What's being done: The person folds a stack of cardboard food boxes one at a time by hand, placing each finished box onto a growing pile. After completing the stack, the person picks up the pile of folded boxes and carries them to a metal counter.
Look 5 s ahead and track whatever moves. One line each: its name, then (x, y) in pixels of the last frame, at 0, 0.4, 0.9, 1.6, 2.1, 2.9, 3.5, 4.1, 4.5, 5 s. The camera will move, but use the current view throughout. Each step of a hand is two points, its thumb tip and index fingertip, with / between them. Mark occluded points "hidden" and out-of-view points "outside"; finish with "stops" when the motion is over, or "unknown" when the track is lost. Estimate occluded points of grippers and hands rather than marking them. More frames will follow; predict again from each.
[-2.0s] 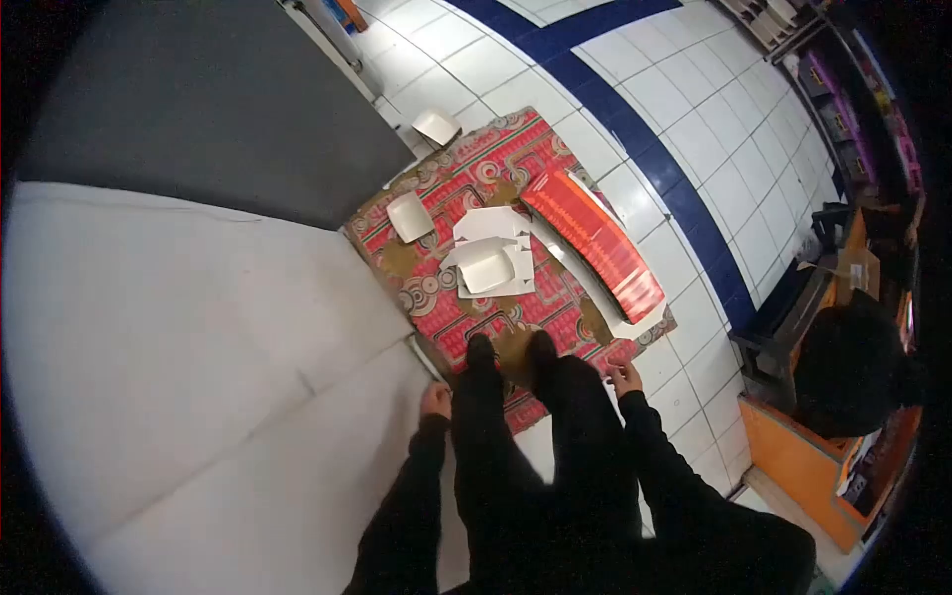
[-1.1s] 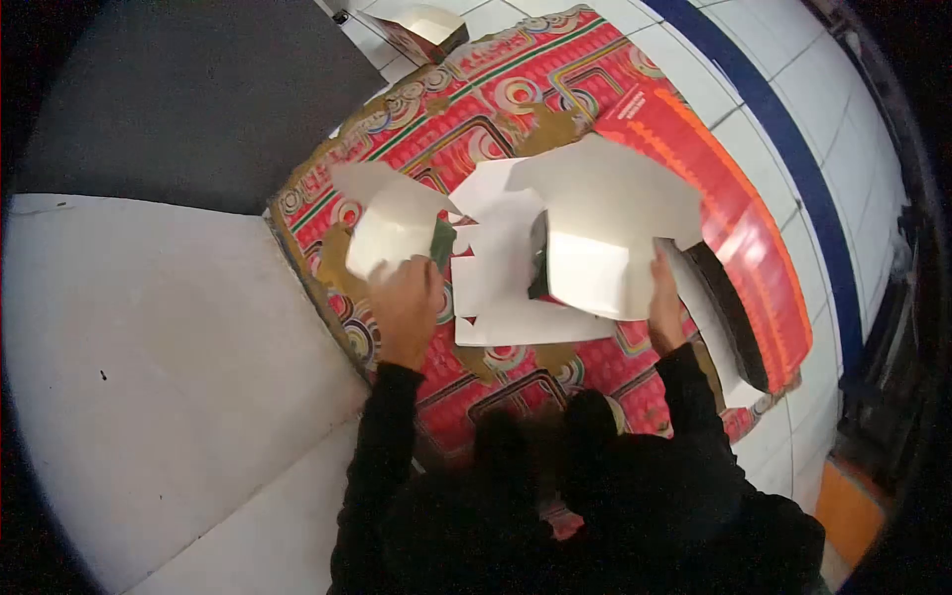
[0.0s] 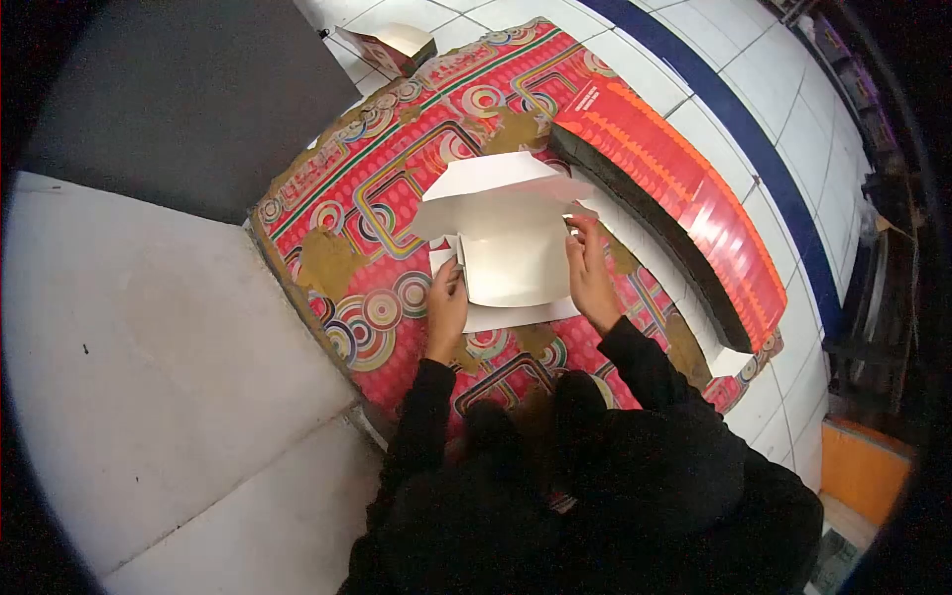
folded cardboard food box with white interior: (391, 49) (391, 49) (391, 49) (391, 49) (395, 42) (565, 264) (521, 235) (509, 250) (511, 254) (467, 233)
left hand: (461, 275)/(457, 257) (457, 270)/(459, 260) (465, 270)/(460, 254) (407, 114)/(380, 101) (408, 35)/(385, 32) (489, 242)/(481, 241) (447, 268)/(449, 253) (460, 266)/(456, 250) (461, 264)/(454, 249) (426, 274)/(417, 247)
right hand: (571, 239)/(570, 222) (573, 238)/(571, 229) (568, 238)/(567, 230) (615, 244)/(615, 248) (607, 249)/(611, 248) (650, 246)/(609, 245) (589, 222)/(583, 208) (574, 230)/(571, 220) (566, 233)/(567, 225) (589, 226)/(594, 218)

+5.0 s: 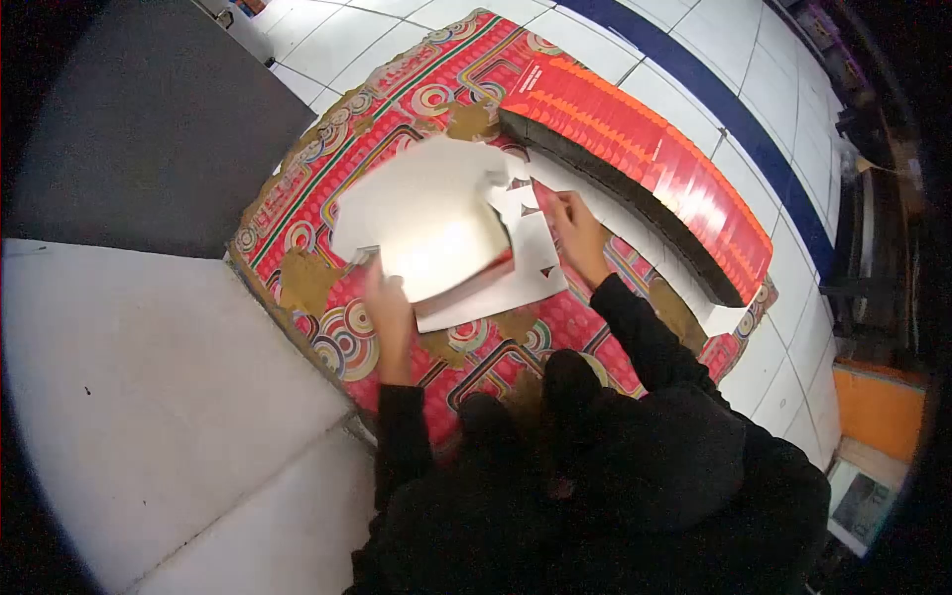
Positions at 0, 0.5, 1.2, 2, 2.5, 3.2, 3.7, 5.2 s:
folded cardboard food box with white interior: (431, 231) (304, 259) (311, 267) stops
white cardboard food box blank with green flaps: (513, 275) (513, 275) (479, 233) (468, 221) (471, 235) (470, 228) (473, 234) (482, 220)
left hand: (395, 276)/(384, 252) (300, 305)/(279, 296) (434, 289)/(412, 283) (445, 295)/(431, 285) (445, 296)/(431, 264) (451, 294)/(453, 268) (506, 256)/(509, 262) (460, 257)/(463, 253)
right hand: (547, 203)/(553, 195) (541, 254)/(553, 232) (560, 233)/(563, 227) (552, 253)/(554, 237) (542, 281)/(536, 244) (540, 279)/(518, 252) (551, 291)/(563, 244) (566, 256)/(564, 238)

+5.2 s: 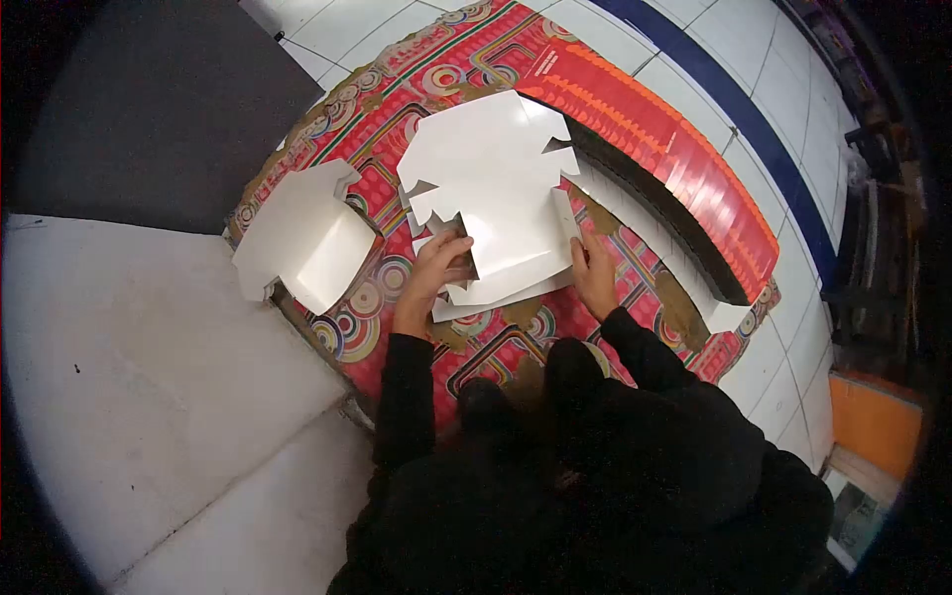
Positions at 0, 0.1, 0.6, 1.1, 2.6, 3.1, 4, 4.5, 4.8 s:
white cardboard food box blank with green flaps: (492, 201) (491, 203) (480, 199) (477, 198) (531, 238) (485, 236) (474, 257) (466, 246) (477, 242)
left hand: (468, 238)/(471, 234) (470, 241)/(464, 236) (489, 236)/(476, 232) (497, 237)/(482, 235) (487, 259)/(482, 254) (442, 245)/(424, 240) (516, 232)/(523, 243) (449, 313)/(445, 295) (449, 305)/(448, 295)
right hand: (575, 242)/(574, 224) (574, 241)/(575, 223) (507, 304)/(506, 281) (525, 273)/(537, 274) (497, 273)/(494, 250) (553, 200)/(561, 196) (522, 242)/(533, 242) (524, 290)/(534, 276) (533, 279)/(537, 271)

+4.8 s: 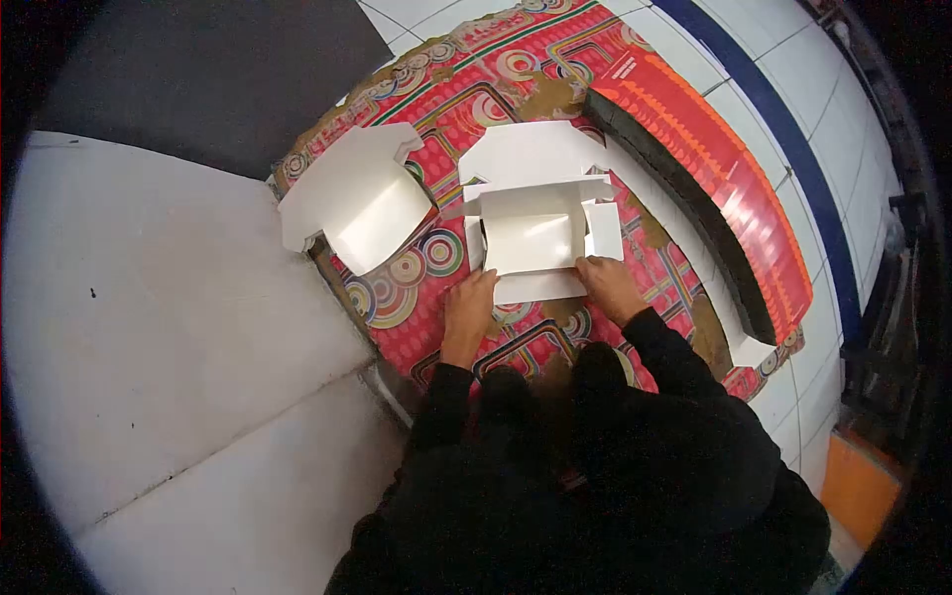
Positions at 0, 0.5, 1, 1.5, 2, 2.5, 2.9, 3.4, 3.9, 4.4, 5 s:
white cardboard food box blank with green flaps: (531, 231) (518, 207) (375, 181) (345, 207) (362, 209) (363, 210) (363, 201) stops
white cardboard food box blank with green flaps: (535, 155) (535, 155) (535, 155) (535, 155) (535, 155) (535, 155) (535, 155) (562, 214) (562, 214) (558, 207) (564, 202)
left hand: (492, 288)/(492, 278) (494, 276)/(493, 262) (388, 266)/(366, 249) (328, 246)/(332, 243) (322, 244)/(329, 241) (326, 241)/(328, 242) (448, 262)/(441, 261) (492, 259)/(470, 242) (502, 255)/(484, 247) (509, 275)/(511, 240) (503, 225)/(494, 225)
right hand: (579, 277)/(584, 271) (587, 208)/(601, 177) (444, 130)/(446, 122) (371, 165)/(385, 155) (384, 167)/(393, 160) (389, 168)/(400, 163) (592, 238)/(618, 221) (631, 246)/(637, 243) (639, 235)/(637, 231) (597, 278)/(583, 245) (616, 231)/(619, 222)

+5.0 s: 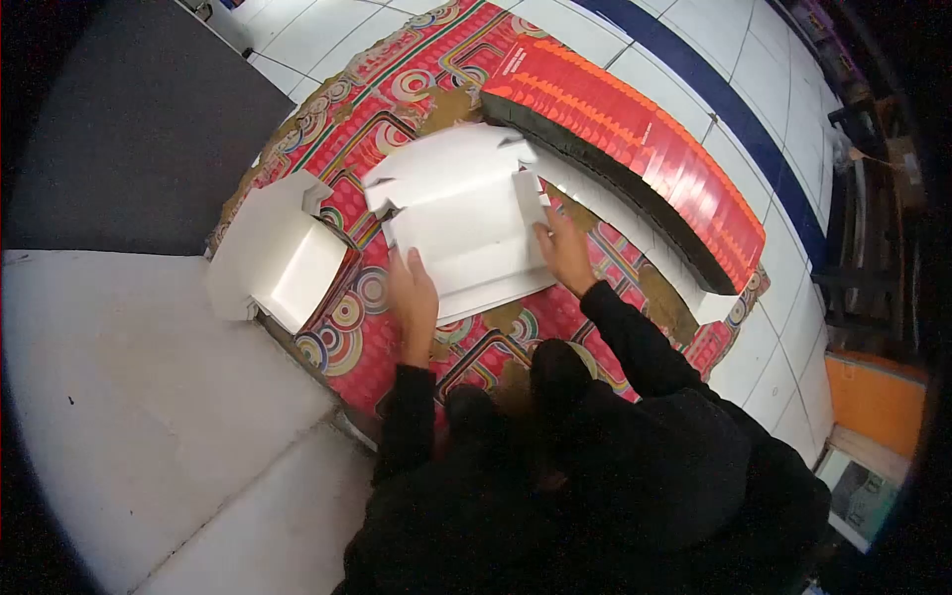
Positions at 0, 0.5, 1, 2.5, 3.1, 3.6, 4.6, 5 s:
white cardboard food box blank with green flaps: (460, 219) (473, 228) (463, 223) (464, 224) (465, 222) (451, 206) (472, 222) (485, 223)
left hand: (419, 252)/(413, 253) (418, 270)/(408, 266) (462, 291)/(437, 261) (418, 245)/(405, 235) (452, 249)/(453, 248) (454, 229)/(455, 237) (416, 241)/(424, 241) (448, 252)/(447, 248)
right hand: (536, 228)/(538, 217) (552, 234)/(556, 216) (506, 279)/(521, 239) (536, 254)/(537, 243) (552, 248)/(552, 236) (493, 288)/(501, 280) (489, 298)/(490, 285) (476, 286)/(476, 267)

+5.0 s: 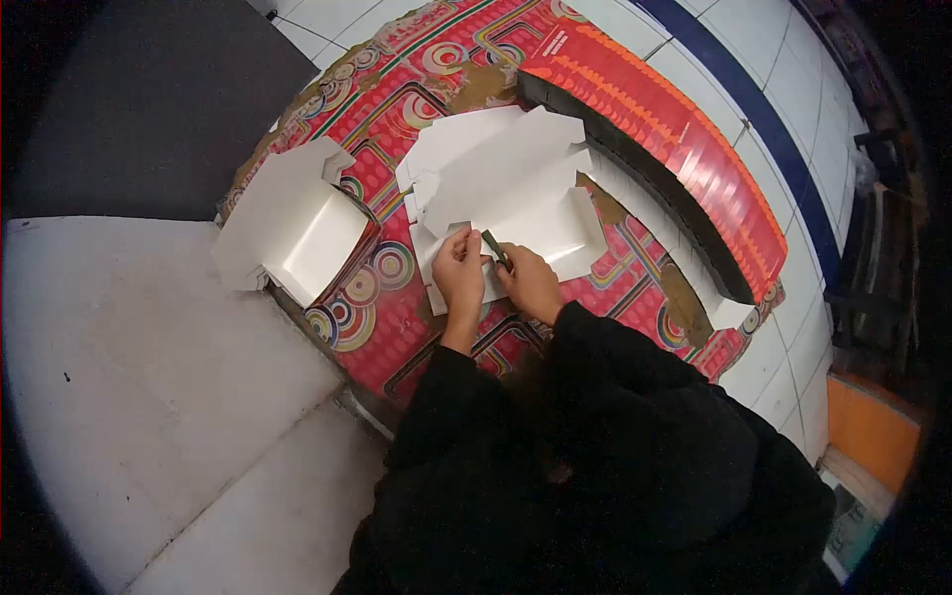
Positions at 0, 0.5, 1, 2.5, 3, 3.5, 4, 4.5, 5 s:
white cardboard food box blank with green flaps: (513, 205) (504, 223) (487, 225) (491, 240) (482, 221) (290, 216) (284, 239) (293, 244) (297, 238)
left hand: (474, 232)/(472, 229) (461, 235)/(450, 236) (540, 232)/(521, 226) (469, 302)/(462, 300) (455, 289)/(449, 283) (277, 291)/(251, 286) (269, 276)/(266, 275) stops
right hand: (500, 270)/(501, 250) (516, 245)/(515, 221) (558, 183)/(564, 185) (549, 273)/(557, 269) (538, 225)/(545, 181) (333, 155)/(338, 150) (306, 189)/(320, 179) (305, 199)/(316, 188) (320, 193)/(327, 181)

